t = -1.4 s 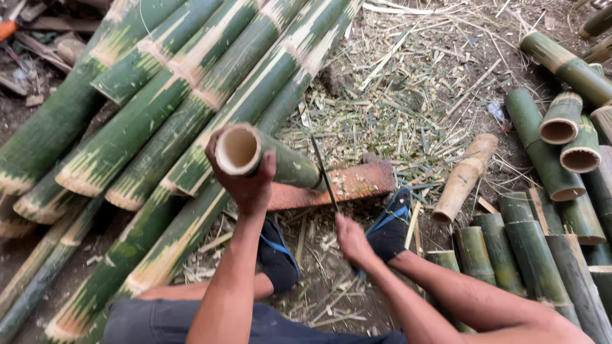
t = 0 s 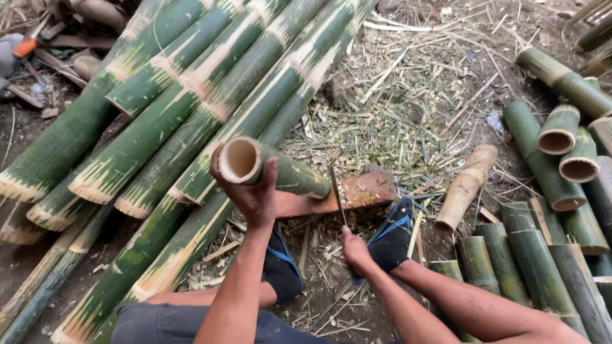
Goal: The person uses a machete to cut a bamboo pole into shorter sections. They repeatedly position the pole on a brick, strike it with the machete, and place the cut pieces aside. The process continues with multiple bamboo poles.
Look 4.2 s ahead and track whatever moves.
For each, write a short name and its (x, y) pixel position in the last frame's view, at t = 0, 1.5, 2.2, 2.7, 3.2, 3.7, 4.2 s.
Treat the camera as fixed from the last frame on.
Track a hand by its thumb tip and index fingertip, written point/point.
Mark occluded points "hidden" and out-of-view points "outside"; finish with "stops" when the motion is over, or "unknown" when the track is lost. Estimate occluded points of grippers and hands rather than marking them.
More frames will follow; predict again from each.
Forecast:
hollow green bamboo section: (274, 170) (281, 170) (272, 170) (279, 167) (277, 165) (273, 167) (256, 168)
machete with blue handle: (339, 201) (319, 207) (340, 200) (318, 202) (316, 202) (332, 204) (339, 202)
left hand: (276, 160)/(222, 145) (285, 164)/(234, 145) (270, 160)/(209, 149) (281, 162)/(236, 141) (278, 159)/(233, 144) (272, 158)/(228, 144) (233, 159)/(187, 154)
right hand: (345, 225)/(343, 247) (327, 233)/(328, 238) (348, 225)/(351, 245) (325, 225)/(326, 236) (318, 226)/(317, 234) (332, 220)/(333, 237) (347, 233)/(345, 251)

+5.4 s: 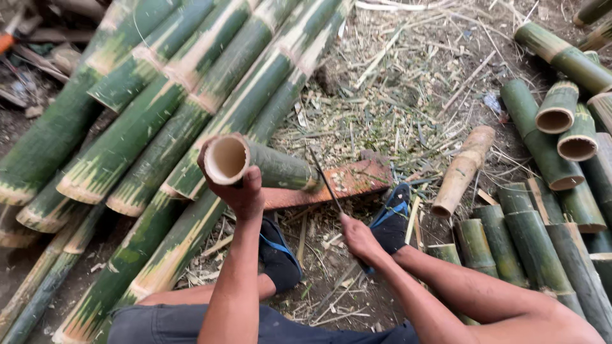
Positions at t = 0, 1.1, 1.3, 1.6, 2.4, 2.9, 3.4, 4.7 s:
machete with blue handle: (328, 184) (305, 194) (320, 203) (332, 195) (311, 176) (320, 179) (322, 186) (321, 184)
left hand: (255, 170)/(212, 141) (248, 159)/(201, 147) (240, 160)/(196, 147) (212, 170)/(175, 149) (240, 162)/(206, 141) (251, 173)/(206, 152) (250, 167)/(207, 148) (239, 169)/(203, 140)
right hand: (342, 214)/(347, 235) (320, 226)/(324, 238) (325, 224)/(322, 239) (343, 227)/(346, 246) (330, 224)/(328, 226) (338, 214)/(342, 230) (338, 221)/(340, 240) (329, 209)/(333, 229)

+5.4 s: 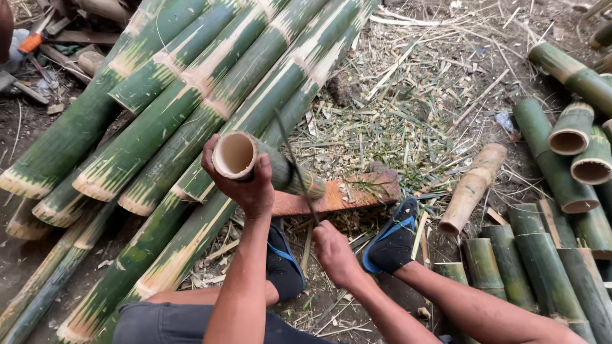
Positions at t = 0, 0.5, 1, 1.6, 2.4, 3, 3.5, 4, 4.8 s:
hollow green bamboo section: (269, 169) (265, 173) (275, 177) (279, 178) (265, 169) (270, 172) (268, 173) (276, 174) (282, 172)
machete with blue handle: (300, 177) (338, 204) (342, 204) (342, 203) (344, 205) (341, 198) (335, 191) (335, 190) (304, 195)
left hand: (263, 156)/(214, 141) (237, 166)/(196, 142) (259, 171)/(220, 142) (256, 180)/(225, 142) (239, 159)/(195, 146) (254, 172)/(215, 141) (252, 174)/(216, 146) (251, 172)/(224, 141) (245, 168)/(233, 132)
right hand: (323, 237)/(325, 247) (347, 232)/(349, 251) (346, 229)/(344, 248) (345, 227)/(347, 247) (352, 240)/(352, 261) (348, 225)/(350, 248) (345, 225)/(346, 242) (346, 224)/(349, 242) (332, 246)/(336, 259)

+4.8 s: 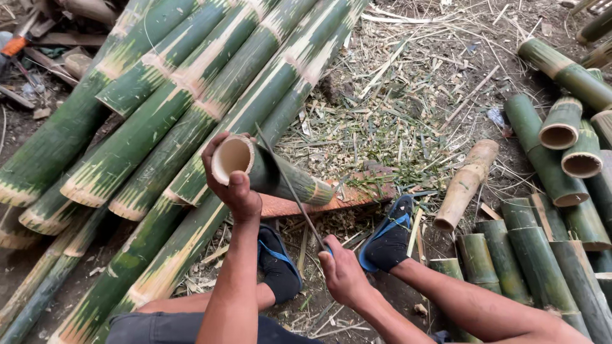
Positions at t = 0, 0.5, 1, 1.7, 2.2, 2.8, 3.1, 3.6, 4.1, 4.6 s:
hollow green bamboo section: (272, 174) (275, 176) (272, 173) (276, 172) (258, 169) (244, 148) (239, 146) (234, 145) stops
machete with blue handle: (295, 196) (305, 198) (327, 217) (335, 195) (343, 201) (345, 204) (345, 200) (329, 178) stops
left hand: (233, 171)/(221, 134) (231, 176)/(230, 136) (222, 177)/(220, 136) (229, 174)/(234, 130) (247, 181)/(211, 162) (293, 175)/(265, 158) (292, 173)/(257, 161) (291, 174)/(259, 160) (288, 178)/(257, 163) (291, 180)/(264, 165)
right hand: (325, 246)/(329, 258) (331, 249)/(332, 256) (339, 238)/(340, 246) (345, 224)/(349, 245) (353, 234)/(351, 250) (353, 241)/(360, 236) (353, 234)/(359, 229) (344, 214)/(347, 215) stops

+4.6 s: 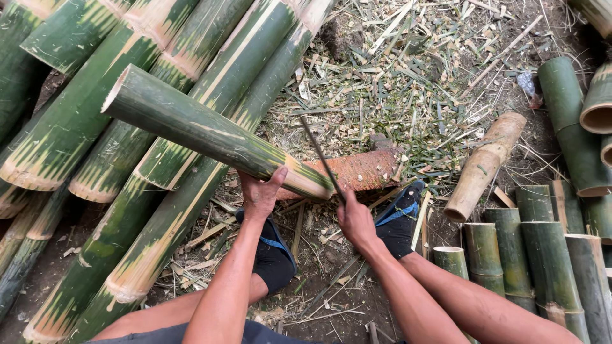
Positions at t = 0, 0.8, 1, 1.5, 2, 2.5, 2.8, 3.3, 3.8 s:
machete with blue handle: (324, 162) (333, 146) (326, 162) (331, 168) (330, 148) (323, 149) (328, 167) stops
left hand: (286, 172)/(253, 150) (288, 175)/(260, 152) (292, 176)/(265, 152) (288, 180)/(260, 152) (289, 175)/(254, 154) (289, 175)/(256, 154) (288, 180)/(261, 158) (288, 181)/(261, 156) (284, 183)/(247, 157)
right hand: (343, 206)/(346, 204) (345, 199)/(350, 197) (341, 201)/(346, 192) (344, 205)/(349, 200) (341, 200)/(347, 199) (337, 199)/(340, 202) (340, 203)/(344, 191) (338, 200)/(342, 186) (338, 207)/(344, 204)

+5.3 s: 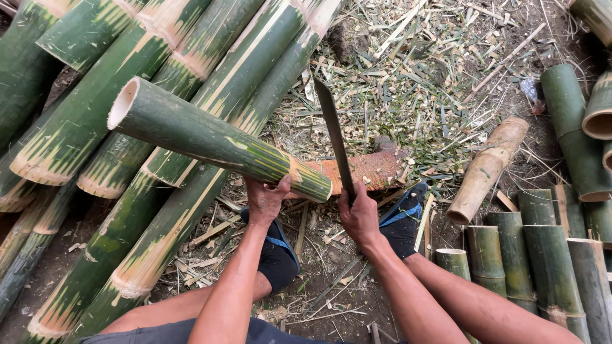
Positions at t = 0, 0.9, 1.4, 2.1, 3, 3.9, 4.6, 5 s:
machete with blue handle: (337, 141) (335, 173) (327, 163) (330, 166) (332, 152) (344, 142) (338, 159) (333, 150)
left hand: (288, 177)/(261, 158) (289, 174)/(257, 155) (293, 180)/(263, 161) (291, 179)/(274, 167) (297, 178)/(276, 162) (292, 173)/(258, 158) (293, 177)/(263, 160) (295, 177)/(275, 160)
right hand: (343, 191)/(349, 192) (343, 209)/(351, 207) (344, 202)/(344, 199) (343, 204)/(346, 199) (343, 195)/(347, 195) (347, 193)/(354, 191) (344, 196)/(349, 193) (345, 195)/(348, 195)

